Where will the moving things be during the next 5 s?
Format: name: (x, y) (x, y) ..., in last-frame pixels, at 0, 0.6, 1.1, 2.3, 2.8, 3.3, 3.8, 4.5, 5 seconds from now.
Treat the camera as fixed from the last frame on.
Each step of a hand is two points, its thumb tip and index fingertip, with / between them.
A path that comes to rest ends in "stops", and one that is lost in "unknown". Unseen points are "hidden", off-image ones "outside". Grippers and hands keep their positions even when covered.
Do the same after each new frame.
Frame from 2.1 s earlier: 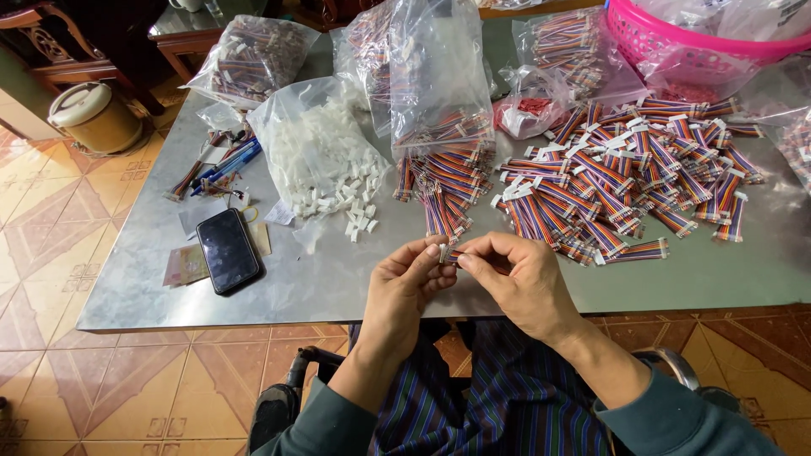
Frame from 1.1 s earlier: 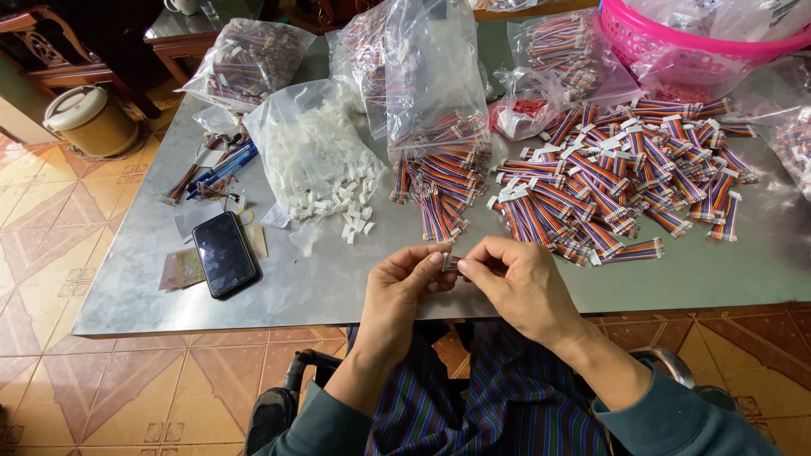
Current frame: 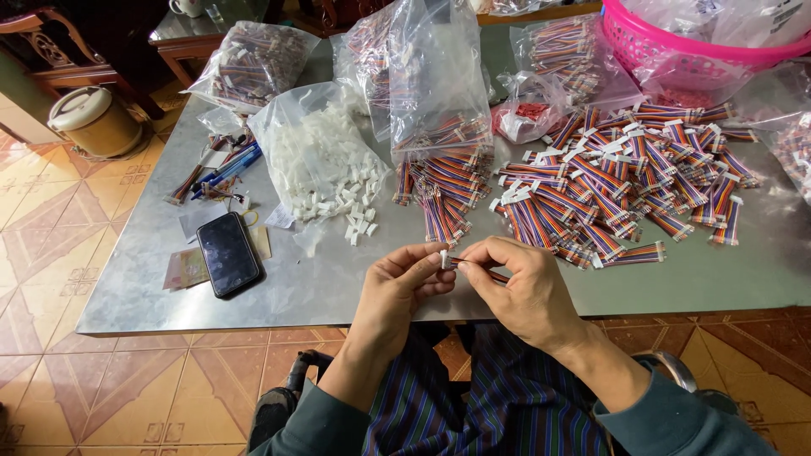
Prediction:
left hand: (439, 257)/(445, 249) (449, 255)/(450, 259) (458, 256)/(457, 260) (438, 250)/(443, 244) (442, 253)/(448, 246) (442, 254)/(450, 248) (453, 262)/(450, 262) (437, 256)/(438, 239) (441, 255)/(448, 245)

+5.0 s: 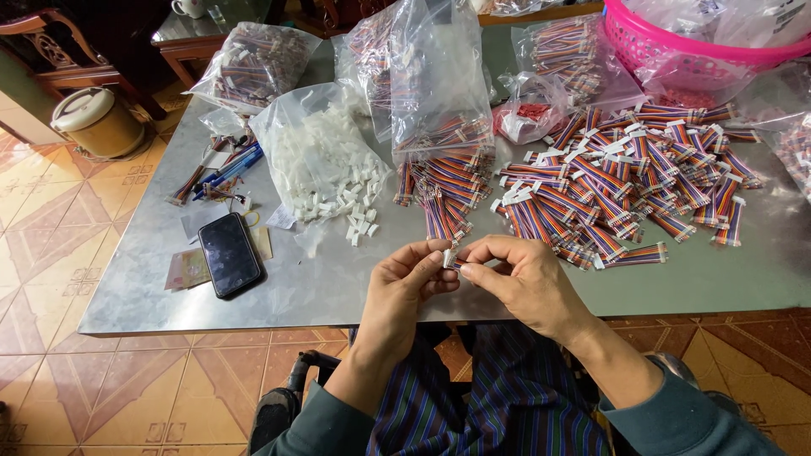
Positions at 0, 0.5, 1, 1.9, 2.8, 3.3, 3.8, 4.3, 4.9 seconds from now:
left hand: (441, 254)/(449, 245) (443, 255)/(451, 246) (443, 257)/(451, 248) (449, 266)/(451, 251) (451, 267)/(456, 253) (450, 265)/(453, 253) (447, 267)/(452, 254) (448, 269)/(453, 255) (451, 256)/(456, 269)

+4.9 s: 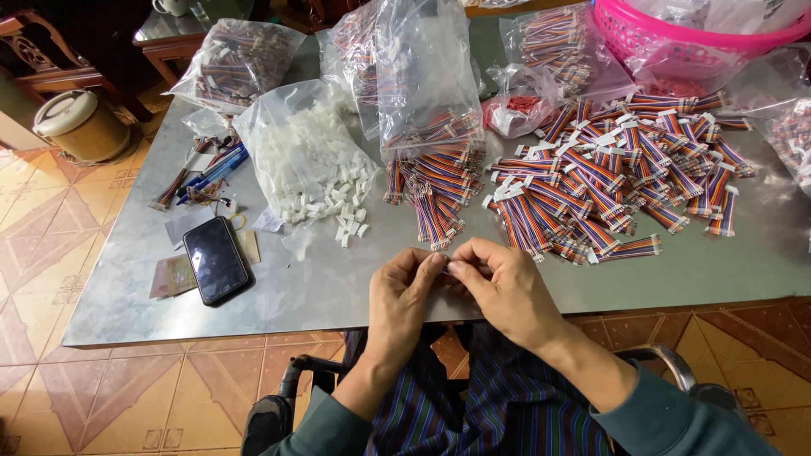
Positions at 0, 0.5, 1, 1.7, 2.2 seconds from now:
left hand: (443, 253)/(449, 266) (435, 251)/(444, 269) (438, 256)/(445, 275) (432, 242)/(410, 243) (429, 256)/(417, 243)
right hand: (452, 264)/(447, 274) (441, 273)/(444, 278) (447, 275)/(442, 286) (463, 254)/(456, 236) (440, 254)/(444, 234)

